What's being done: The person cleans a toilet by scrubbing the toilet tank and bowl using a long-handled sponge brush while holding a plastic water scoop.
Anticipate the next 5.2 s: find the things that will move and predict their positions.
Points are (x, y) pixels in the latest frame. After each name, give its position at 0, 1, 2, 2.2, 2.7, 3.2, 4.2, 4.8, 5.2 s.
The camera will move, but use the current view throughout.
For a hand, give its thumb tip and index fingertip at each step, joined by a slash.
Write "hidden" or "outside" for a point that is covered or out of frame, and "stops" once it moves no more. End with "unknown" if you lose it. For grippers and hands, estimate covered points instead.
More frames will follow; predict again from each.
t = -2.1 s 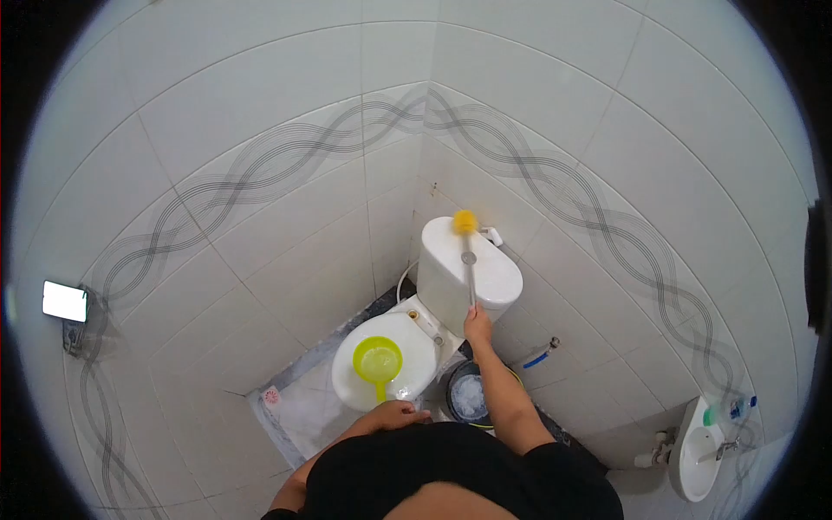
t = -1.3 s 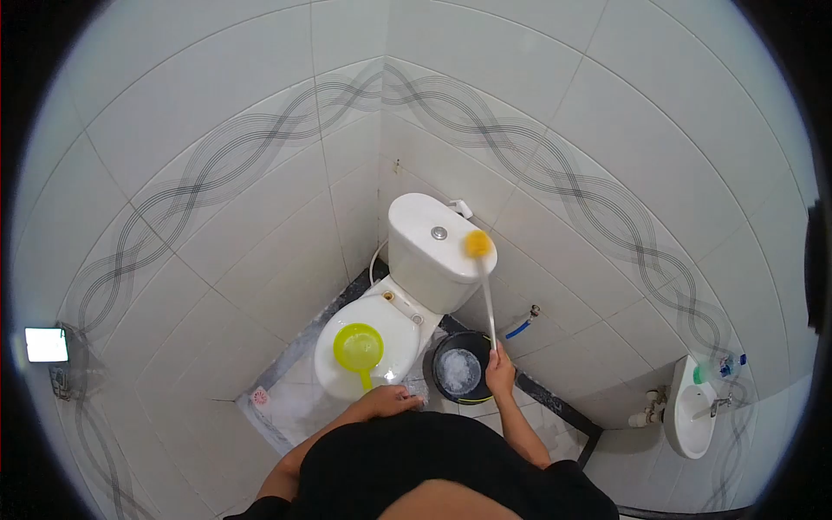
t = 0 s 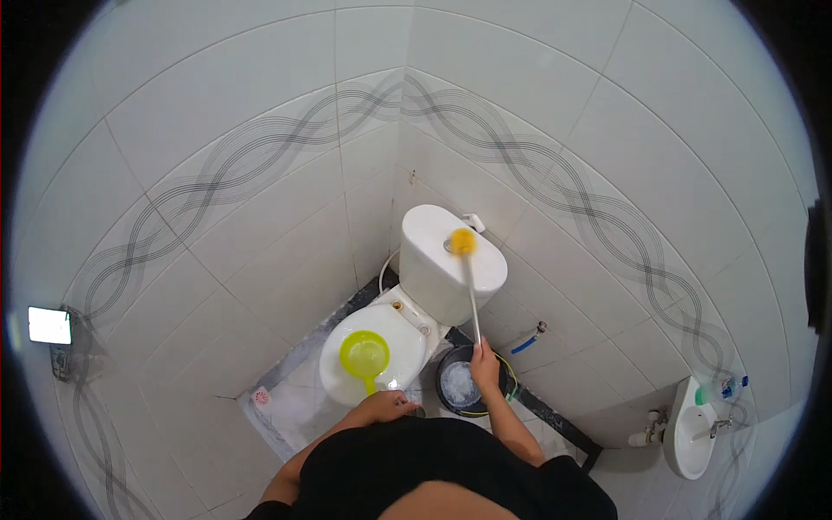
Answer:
long-handled yellow toilet brush: (472, 296) (437, 257) (495, 328) (502, 318) (462, 251) (482, 290) (469, 280) (456, 259) (456, 284)
left hand: (418, 405)/(405, 408) (407, 406)/(396, 406) (432, 408)/(419, 408) (440, 408)/(425, 411) (449, 411)/(433, 415) (442, 408)/(430, 412) (446, 407)/(435, 408) (450, 422)/(439, 419) (445, 417)/(430, 414)
right hand: (483, 341)/(487, 329) (453, 295)/(457, 287) (504, 376)/(508, 363) (505, 367)/(508, 355) (477, 285)/(476, 278) (502, 334)/(502, 324) (479, 319)/(481, 311) (467, 289)/(467, 286) (486, 321)/(488, 315)

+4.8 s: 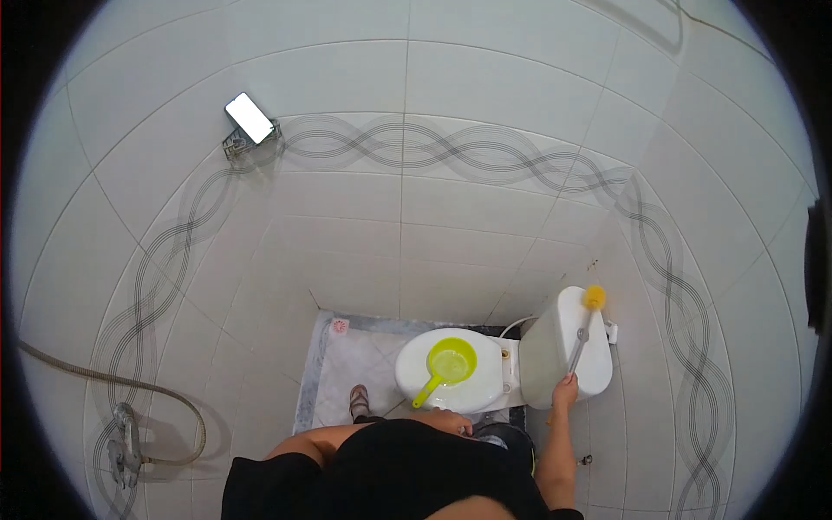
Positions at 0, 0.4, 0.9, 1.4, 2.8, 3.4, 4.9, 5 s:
long-handled yellow toilet brush: (580, 343) (567, 359) (581, 408) (581, 372) (546, 406) (471, 383) (570, 403) (569, 404)
left hand: (472, 442)/(465, 437) (473, 437)/(463, 428) (476, 441)/(471, 432) (480, 435)/(471, 428) (478, 442)/(469, 437) (466, 441)/(459, 434) (348, 479)/(408, 495) (364, 484)/(423, 489)
right hand: (569, 373)/(571, 371) (563, 404)/(567, 403) (553, 445)/(555, 445) (563, 410)/(566, 409) (541, 454)/(545, 451) (483, 399)/(486, 401) (553, 447)/(558, 444) (549, 453)/(554, 450)

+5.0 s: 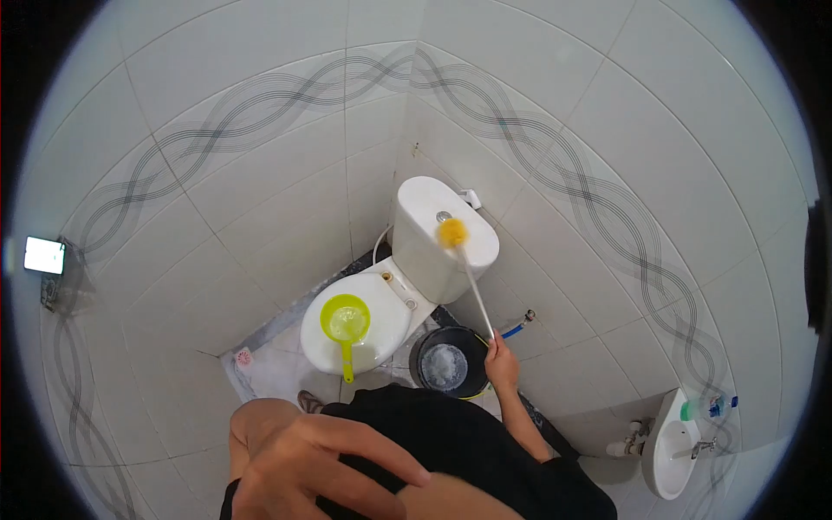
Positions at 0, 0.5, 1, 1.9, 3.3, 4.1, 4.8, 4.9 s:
long-handled yellow toilet brush: (474, 290) (479, 277) (463, 237) (399, 264) (415, 239) (442, 246) (456, 236) (445, 250)
left hand: outside outside (362, 348)/(368, 340) (401, 234)/(405, 256) (396, 348)/(396, 346) stops
right hand: (491, 343)/(493, 336) (481, 326)/(483, 320) (466, 274)/(468, 272) (418, 328)/(408, 331) (431, 292)/(430, 292) (466, 286)/(469, 277) (455, 275)/(458, 267) (464, 291)/(468, 281)

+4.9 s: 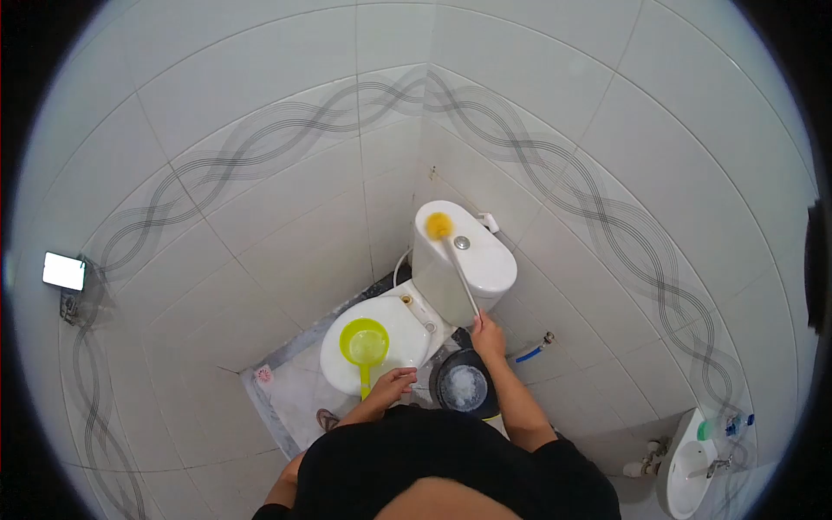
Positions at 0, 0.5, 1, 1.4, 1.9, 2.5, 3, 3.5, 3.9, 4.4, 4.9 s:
long-handled yellow toilet brush: (462, 277) (510, 313) (517, 326) (483, 309) (472, 266) (456, 262) (510, 310) (504, 292) (467, 263) (464, 249) (462, 282)
left hand: (414, 375)/(415, 373) (433, 381)/(434, 378) (428, 379)/(428, 376) (426, 380)/(427, 378) (418, 377)/(419, 374) (417, 377)/(417, 374) outside/(531, 492) outside/(543, 502) (436, 381)/(432, 339) (432, 400)/(435, 383) (425, 331)/(418, 332)
right hand: (480, 317)/(484, 307) (506, 356)/(509, 348) (514, 371)/(516, 363) (499, 355)/(501, 349) (484, 303)/(485, 302) (476, 299)/(478, 299) (506, 350)/(505, 347) (505, 336)/(507, 335) (487, 295)/(488, 298) (472, 283)/(472, 284) (473, 334)/(477, 327)

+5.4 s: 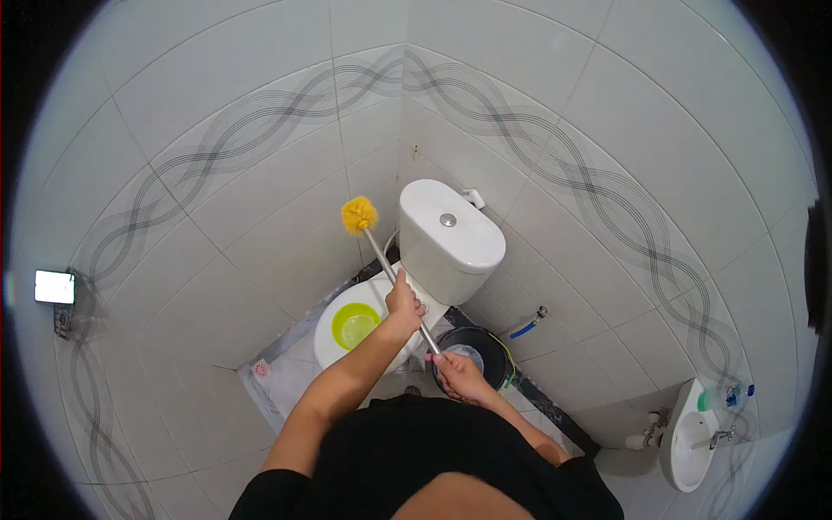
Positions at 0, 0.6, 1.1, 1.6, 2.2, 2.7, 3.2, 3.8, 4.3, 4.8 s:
long-handled yellow toilet brush: (400, 294) (478, 291) (408, 234) (427, 280) (444, 281) (448, 252) (460, 295) (362, 292) (353, 287) (472, 292)
left hand: (400, 266)/(409, 285) (392, 328)/(398, 333) (318, 360)/(327, 358) (320, 381)/(327, 379) (338, 375)/(346, 370) (356, 367)/(363, 361) (372, 367)/(376, 363) (349, 255)/(369, 277) (341, 257)/(358, 279) (353, 329)/(357, 333)
right hand: (439, 358)/(433, 350) (462, 338)/(475, 326) (413, 275)/(422, 263) (409, 322)/(424, 314) (425, 323)/(437, 313) (434, 295)/(444, 287) (461, 353)/(470, 344) (368, 350)/(377, 331) (374, 350)/(369, 352) (465, 345)/(479, 332)

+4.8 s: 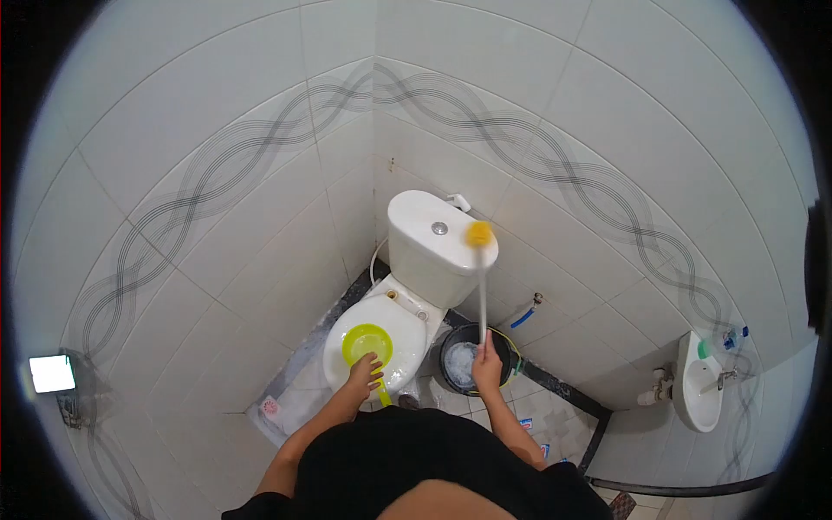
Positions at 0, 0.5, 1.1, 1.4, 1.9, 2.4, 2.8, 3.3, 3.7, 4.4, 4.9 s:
long-handled yellow toilet brush: (482, 295) (452, 269) (386, 265) (347, 304) (354, 307) (408, 301) (445, 253) (452, 276) (497, 296) (476, 314) (491, 316)
left hand: (375, 353)/(377, 355) (381, 366)/(385, 369) (350, 314)/(356, 318) (311, 260)/(338, 256) (318, 270)/(337, 285) (385, 301)/(367, 303) (391, 353)/(392, 356) (389, 364)/(391, 367) (401, 367)/(403, 366) (404, 371)/(407, 372) (398, 371)/(401, 373)
right hand: (486, 345)/(496, 330) (462, 316)/(465, 303) (409, 312)/(410, 303) (398, 344)/(381, 342) (416, 356)/(414, 365) (433, 347)/(431, 337) (460, 293)/(462, 281) (474, 323)/(477, 312) (489, 343)/(495, 331) (497, 363)/(501, 350) (507, 362)/(509, 350)

